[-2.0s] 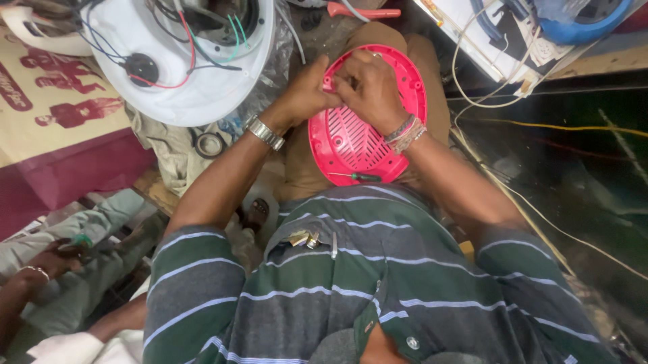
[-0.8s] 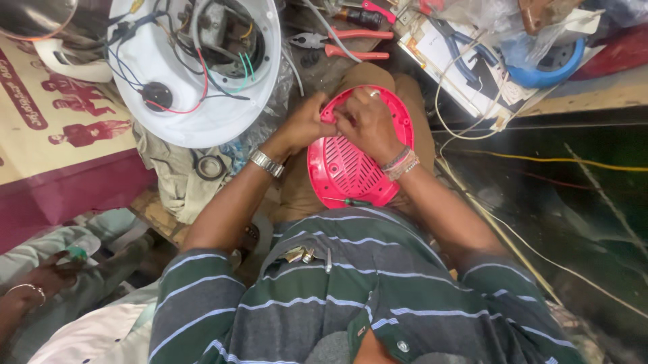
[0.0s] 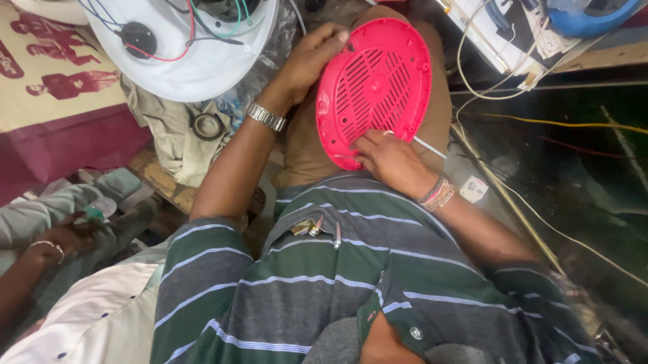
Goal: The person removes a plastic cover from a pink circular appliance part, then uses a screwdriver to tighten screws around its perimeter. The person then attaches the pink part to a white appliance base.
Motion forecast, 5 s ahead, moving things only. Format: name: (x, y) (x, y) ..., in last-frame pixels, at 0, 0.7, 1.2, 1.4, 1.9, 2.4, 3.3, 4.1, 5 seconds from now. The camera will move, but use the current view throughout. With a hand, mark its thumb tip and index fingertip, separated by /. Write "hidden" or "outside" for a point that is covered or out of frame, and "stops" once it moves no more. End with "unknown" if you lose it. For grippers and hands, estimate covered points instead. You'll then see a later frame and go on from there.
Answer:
pink round vented plastic cover: (374, 94) (425, 106) (385, 65) (401, 76) (395, 49) (380, 63) (383, 64) (375, 86) (374, 83)
small green-handled screwdriver: hidden hidden hidden hidden hidden (369, 54) hidden hidden (493, 39)
black rubber foot: hidden hidden hidden hidden (320, 38) (326, 34) (327, 32) (333, 48) (344, 51)
left hand: (346, 37)/(355, 38) (441, 70)/(471, 55) (338, 2)/outside outside (317, 21)/(336, 21) (318, 20)/(335, 28) (325, 28)/(334, 32) (339, 41)/(344, 37) (338, 61)/(349, 35)
right hand: (359, 165)/(359, 153) (388, 168)/(380, 153) (423, 145)/(428, 127) (436, 145)/(447, 129) outside (361, 63)/(358, 47) (354, 58)/(348, 43) (346, 67)/(339, 53) (459, 46)/(477, 18)

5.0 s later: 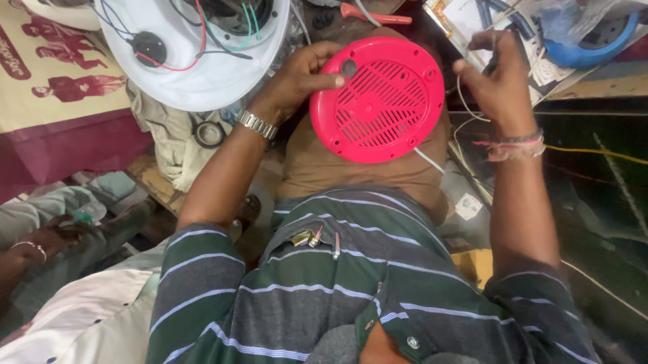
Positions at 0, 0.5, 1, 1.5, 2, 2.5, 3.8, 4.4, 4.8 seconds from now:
pink round vented plastic cover: (377, 100) (419, 81) (379, 108) (378, 105) (367, 110) (368, 109) (458, 174) (367, 89) (372, 89)
small green-handled screwdriver: (491, 63) (372, 174) (379, 70) (372, 74) (397, 63) hidden hidden hidden hidden
black rubber foot: hidden hidden hidden hidden hidden hidden hidden (407, 54) (389, 53)
left hand: (343, 78)/(353, 54) (354, 63)/(368, 22) (349, 90)/(357, 62) (350, 96)/(359, 69) (339, 94)/(345, 69) (330, 97)/(331, 74) (411, 132)/(420, 61) (346, 76)/(350, 39) (359, 77)/(370, 26)
right hand: (459, 68)/(476, 43) (377, 180)/(384, 165) (361, 71)/(369, 54) (357, 68)/(363, 70) (379, 69)/(376, 55) outside (404, 86)/(402, 78) (415, 62)/(416, 49) (394, 56)/(394, 46)

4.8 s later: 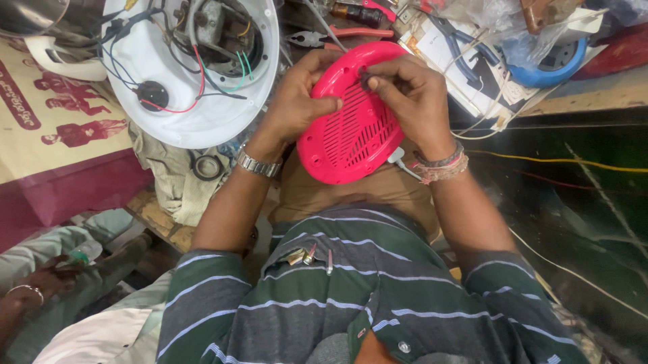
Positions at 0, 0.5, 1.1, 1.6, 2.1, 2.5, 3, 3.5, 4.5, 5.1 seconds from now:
pink round vented plastic cover: (354, 113) (362, 126) (368, 133) (376, 47) (378, 39) (375, 41) (371, 45) (367, 52) (421, 66) (431, 61)
small green-handled screwdriver: hidden hidden hidden hidden hidden (410, 82) (400, 82) (381, 86) (381, 105) (374, 87)
black rubber foot: hidden hidden (429, 129) hidden hidden hidden hidden hidden (452, 30) (468, 43)
black rubber foot: (367, 81) (367, 98) (357, 119) (355, 82) (358, 73) (361, 66) (356, 69) (351, 80) (322, 60) (329, 68)
left hand: (341, 104)/(347, 58) (364, 109)/(363, 73) (357, 121)/(359, 83) (360, 85)/(353, 38) (365, 77)/(360, 22) (360, 77)/(357, 21) (355, 73)/(349, 24) (351, 80)/(343, 35) (319, 65)/(323, 19) (328, 72)/(331, 21)
right hand: (371, 83)/(371, 74) (372, 99)/(375, 59) (425, 5)/outside unknown

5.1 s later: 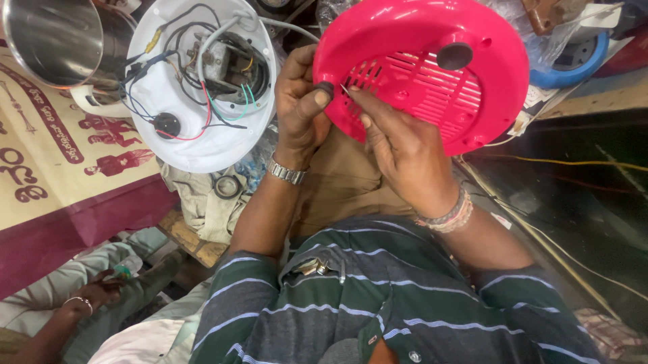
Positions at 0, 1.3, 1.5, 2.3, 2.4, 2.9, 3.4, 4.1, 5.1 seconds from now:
pink round vented plastic cover: (420, 76) (421, 108) (428, 110) (373, 149) (373, 150) (380, 149) (379, 145) (386, 128) (377, 75)
small green-handled screwdriver: (360, 107) (557, 87) (523, 116) (373, 125) (366, 123) (363, 118) (372, 143) (475, 119) (396, 128)
black rubber foot: (455, 56) (485, 120) hidden hidden hidden hidden hidden (443, 160) hidden
black rubber foot: (323, 91) (371, 118) (378, 119) hidden hidden hidden hidden (355, 130) (349, 122)
left hand: (321, 96)/(322, 48) (378, 120)/(374, 74) (378, 124)/(384, 72) (326, 114)/(338, 109) (331, 115)/(341, 112) (343, 136)/(348, 119) (343, 126)/(348, 108) (349, 137)/(355, 82) (352, 124)/(335, 102)
right hand: (363, 120)/(354, 90) (508, 119)/(525, 74) (476, 151)/(485, 102) (352, 127)/(355, 114) (350, 123)/(354, 111) (351, 118)/(358, 118) (348, 153)/(360, 128) (439, 138)/(438, 103) (383, 130)/(377, 115)

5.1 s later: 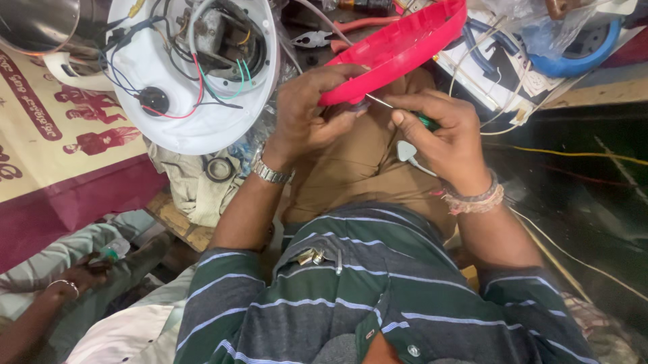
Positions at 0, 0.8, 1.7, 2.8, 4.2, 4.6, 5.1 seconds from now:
pink round vented plastic cover: (393, 55) (396, 58) (396, 64) (390, 49) (397, 90) (435, 49) (399, 105)
small green-handled screwdriver: (409, 114) (406, 119) hidden (423, 90) hidden (380, 143) (367, 105)
left hand: (362, 107)/(346, 83) (351, 110)/(340, 73) (358, 106)/(345, 72) (370, 81)/(367, 44) (393, 128)/(407, 96) (347, 94)/(348, 50) (346, 114)/(353, 91)
right hand: (394, 115)/(389, 99) (389, 121)/(385, 105) (376, 118)/(370, 94) (415, 99)/(410, 78) (471, 141)/(495, 98) (387, 141)/(380, 125) (349, 106)/(355, 83)

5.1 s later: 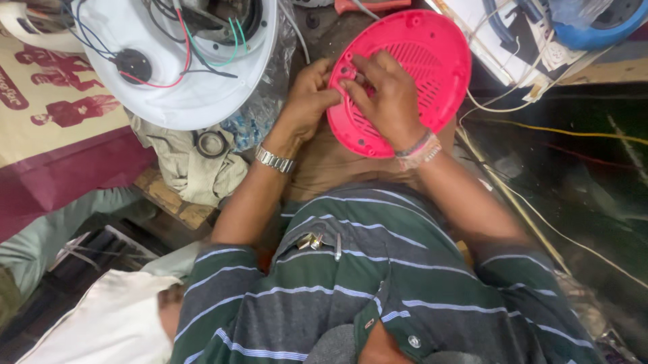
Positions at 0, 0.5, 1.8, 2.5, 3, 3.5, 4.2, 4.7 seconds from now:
pink round vented plastic cover: (399, 84) (393, 83) (392, 92) (401, 104) (378, 128) stops
small green-handled screwdriver: (364, 84) (359, 85) (370, 81) (446, 22) (418, 73) (419, 67) (376, 75) (347, 80)
left hand: (340, 93)/(348, 67) (344, 95)/(352, 66) (342, 93)/(352, 64) (337, 100)/(355, 78) (354, 85)/(348, 72) (340, 80)/(350, 54) (351, 107)/(349, 92) (349, 114)/(352, 87)
right hand: (345, 85)/(352, 59) (344, 78)/(350, 75) (349, 79)/(356, 68) (386, 70)/(399, 58) (398, 77)/(429, 82) (394, 76)/(424, 80) (360, 96)/(353, 74) (349, 85)/(356, 74)

